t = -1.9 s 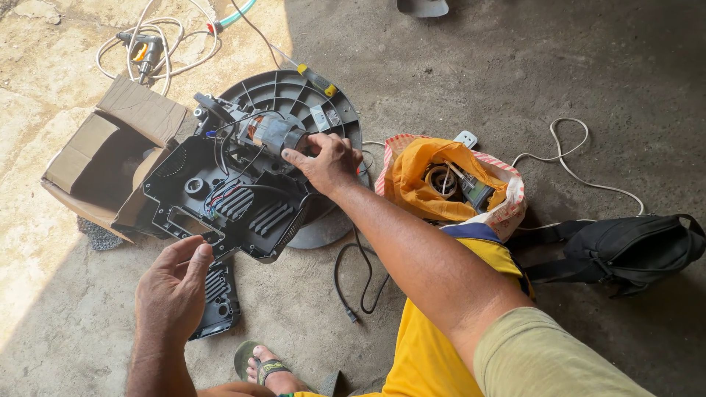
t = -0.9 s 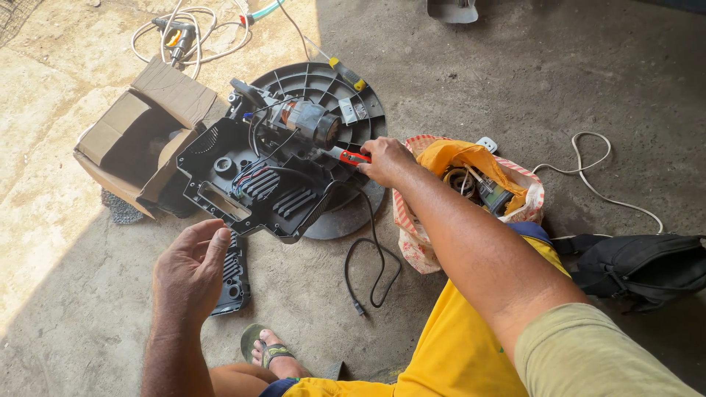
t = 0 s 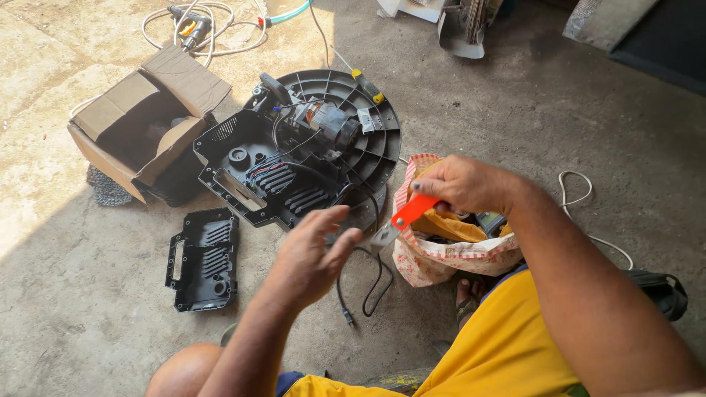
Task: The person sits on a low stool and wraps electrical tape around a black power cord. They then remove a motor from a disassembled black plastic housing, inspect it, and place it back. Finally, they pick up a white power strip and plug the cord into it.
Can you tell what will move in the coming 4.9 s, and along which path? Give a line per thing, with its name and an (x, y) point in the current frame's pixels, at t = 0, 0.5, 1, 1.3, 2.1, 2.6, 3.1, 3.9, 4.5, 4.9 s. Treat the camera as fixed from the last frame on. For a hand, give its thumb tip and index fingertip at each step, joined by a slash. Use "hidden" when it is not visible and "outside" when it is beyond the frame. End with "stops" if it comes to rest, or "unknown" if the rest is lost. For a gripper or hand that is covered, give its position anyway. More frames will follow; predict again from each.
red folding utility knife: (410, 212) (388, 211) (385, 241) (401, 208) (369, 146) (368, 139) stops
black power cord with plug: (378, 262) (378, 262) (378, 262) (378, 262) (378, 262) (367, 252) (344, 252) (390, 185) (369, 207) (376, 235)
left hand: (358, 232)/(347, 210) (356, 228)/(366, 242) (357, 221)/(370, 240) (359, 222)/(375, 228) (333, 293)/(317, 293) (334, 327)/(342, 309) (350, 311)/(350, 305) (441, 190)/(444, 189) (418, 228)/(417, 225) (508, 201)/(480, 208)
right hand: (416, 185)/(426, 208) (410, 198)/(417, 196) (395, 237)/(363, 215) (410, 196)/(385, 189) (381, 139)/(389, 129) (538, 147)/(544, 117) outside (487, 189)/(476, 164) (485, 183)/(490, 156) (481, 175)/(492, 156)

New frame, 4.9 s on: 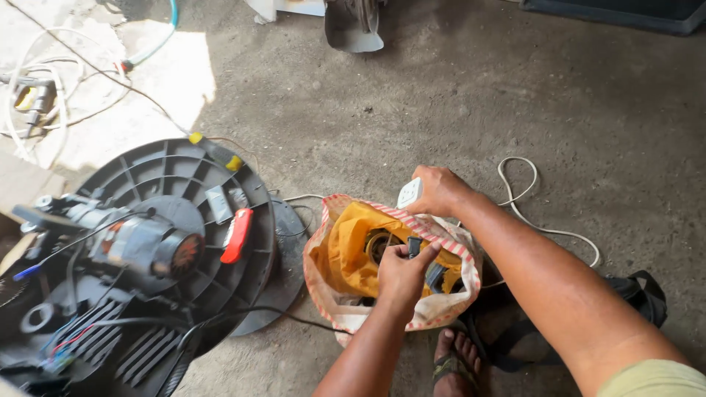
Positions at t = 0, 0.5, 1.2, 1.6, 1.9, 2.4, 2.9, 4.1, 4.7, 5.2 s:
black power cord with plug: (300, 320) (313, 320) (312, 320) (302, 338) outside outside outside outside outside outside
white power strip: (410, 194) (395, 187) (377, 127) (583, 11) (506, 143) (395, 295) (373, 329) (363, 339) (463, 280) (373, 334)
floral bag with yellow lining: (388, 265) (385, 268) (413, 291) (435, 282) (422, 303) stops
left hand: (436, 247)/(412, 252) (463, 247)/(418, 241) (523, 328)/(506, 307) (475, 342)/(453, 310) (356, 324)/(356, 302) (317, 390)/(314, 357) (324, 394)/(318, 361) (349, 389)/(344, 359) (331, 383)/(330, 358) (332, 376)/(333, 353)
right hand: (405, 212)/(414, 183) (394, 203)/(402, 174) (363, 144)/(382, 113) (541, 77)/(554, 13) (509, 158)/(491, 114) (425, 271)/(374, 271) (397, 310)/(355, 300) (364, 369)/(354, 317) (496, 260)/(443, 236) (378, 332)/(360, 313)

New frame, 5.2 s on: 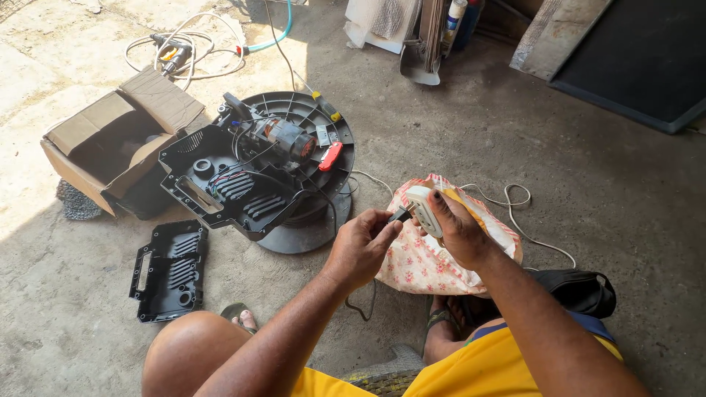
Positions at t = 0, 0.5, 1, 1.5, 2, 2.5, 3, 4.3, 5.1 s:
black power cord with plug: (370, 312) (361, 311) (357, 311) (355, 320) (326, 253) (329, 255) (326, 258) (311, 230) (278, 214)
white power strip: (426, 211) (420, 210) (421, 203) (535, 164) (479, 208) (432, 204) hidden (439, 224) (439, 224)
left hand: (398, 224)/(394, 222) (400, 226)/(395, 220) (407, 226)/(401, 219) (392, 229)/(385, 222) (372, 263)/(367, 261) (360, 291)/(352, 274) (153, 182)/(141, 190) (195, 192)/(201, 202) (192, 192)/(175, 205)
right hand: (438, 194)/(414, 207) (427, 203)/(409, 206) (428, 204)/(409, 199) (558, 136)/(514, 146) (466, 215)/(482, 204) (416, 215)/(427, 198) (327, 200)/(328, 182) (304, 180)/(303, 177) (265, 216)/(269, 216)

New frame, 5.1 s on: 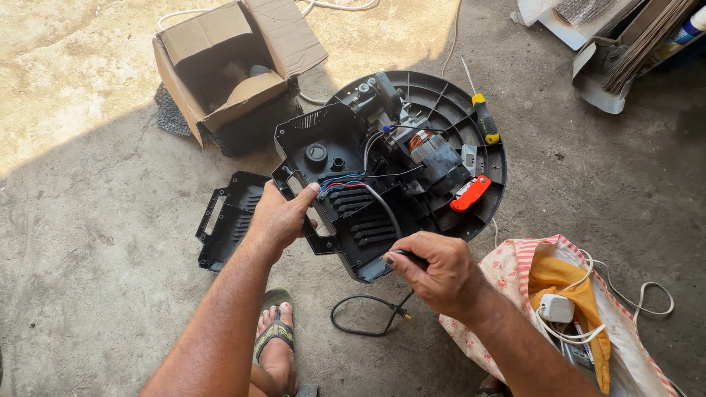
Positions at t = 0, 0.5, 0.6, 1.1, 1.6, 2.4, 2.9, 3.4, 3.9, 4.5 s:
black power cord with plug: (402, 256) (405, 258) (408, 255) (403, 233) (416, 223) (406, 197) (420, 285) (443, 234) (428, 213) (428, 213)
left hand: (312, 185)/(286, 184) (312, 198)/(260, 180) (310, 188)/(252, 157) (388, 214)/(374, 231) (402, 219)/(390, 242) (245, 126)/(248, 180) (415, 213)/(404, 234) (425, 233)/(400, 243) (428, 229)/(412, 194) (437, 208)/(442, 157)
right hand: (391, 258)/(393, 257) (410, 246)/(396, 233) (409, 244)/(398, 233) (417, 252)/(416, 233) (426, 240)/(427, 239) (475, 255)/(484, 264) (423, 306)/(431, 310) (467, 219)/(461, 228) (455, 183)/(445, 183) (460, 177)/(448, 178)

